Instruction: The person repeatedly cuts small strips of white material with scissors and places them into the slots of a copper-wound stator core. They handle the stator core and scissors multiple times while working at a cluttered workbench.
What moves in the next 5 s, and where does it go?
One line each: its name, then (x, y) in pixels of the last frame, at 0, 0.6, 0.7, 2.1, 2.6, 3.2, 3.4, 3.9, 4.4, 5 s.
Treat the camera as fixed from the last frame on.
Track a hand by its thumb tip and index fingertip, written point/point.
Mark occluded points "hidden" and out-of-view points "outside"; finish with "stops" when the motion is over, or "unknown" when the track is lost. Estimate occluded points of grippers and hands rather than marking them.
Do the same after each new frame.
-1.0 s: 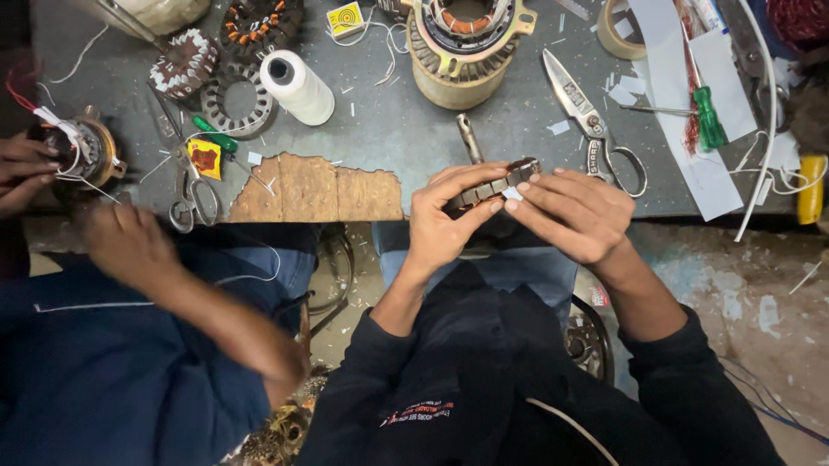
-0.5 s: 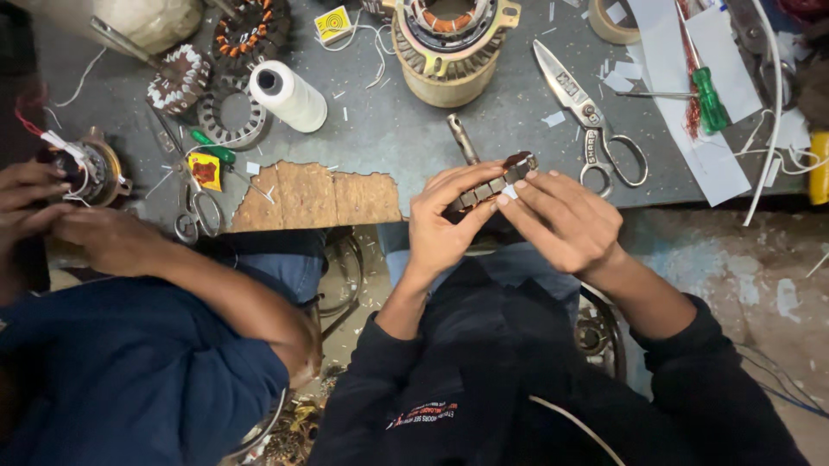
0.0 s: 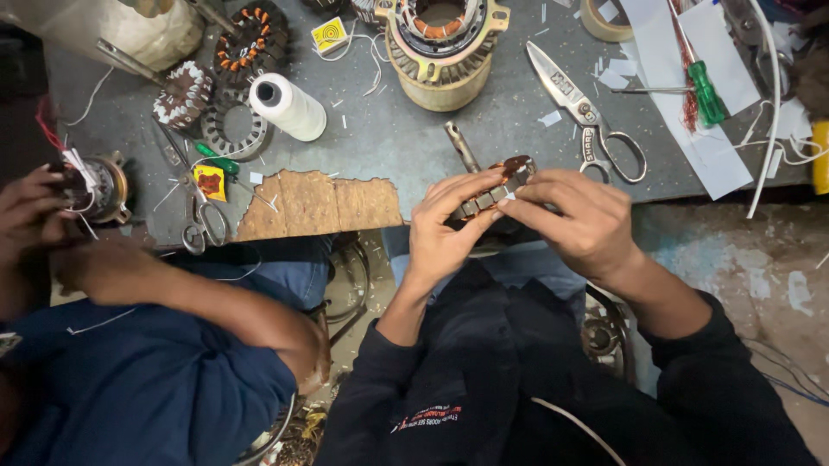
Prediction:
copper-wound stator core with shaft: (491, 192) (488, 213) (489, 214) (471, 183) (461, 164) stops
large silver scissors: (586, 114) (586, 114) (586, 114) (586, 114) (587, 115) (699, 157) (823, 179) (706, 249) (790, 143) outside
small white insulation piece: (510, 197) (504, 221) (505, 223) hidden hidden hidden hidden hidden hidden hidden
long wide white strip: (683, 91) (683, 91) (683, 91) (683, 91) (683, 91) (683, 91) (683, 91) (662, 134) (632, 224) (660, 88)
left hand: (499, 215)/(494, 178) (508, 231)/(491, 197) (509, 233)/(492, 200) (488, 195)/(479, 169) (436, 143)/(428, 118) (416, 225)/(405, 208) (517, 255)/(522, 248) (628, 239)/(633, 238) (588, 313)/(581, 321) (611, 283)/(621, 259)
right hand: (523, 211)/(506, 198) (499, 220)/(502, 183) (500, 223)/(504, 186) (518, 180)/(501, 177) (594, 183)/(582, 140) (672, 192)/(723, 162) (745, 184)/(798, 189) (640, 256)/(699, 248) (665, 182)/(730, 151) outside

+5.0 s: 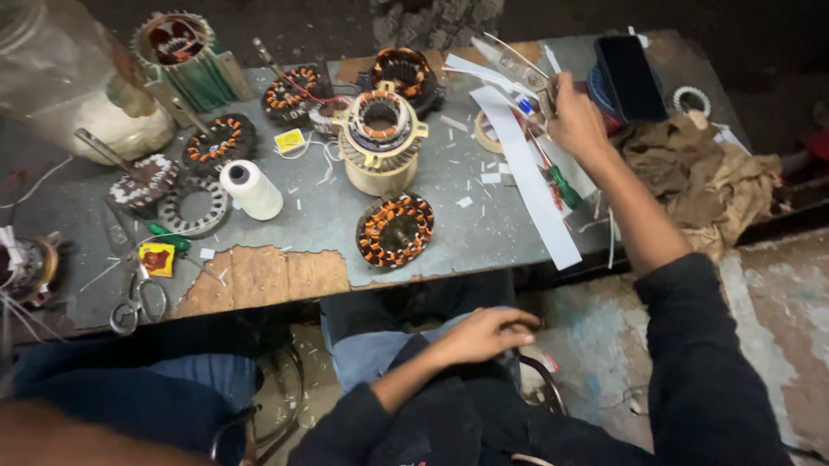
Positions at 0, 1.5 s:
large silver scissors: (549, 93) (530, 109)
narrow white strip: (490, 76) (501, 187)
left hand: (530, 338)/(534, 319) (405, 349)/(401, 338)
right hand: (527, 110)/(549, 72) (499, 123)/(532, 79)

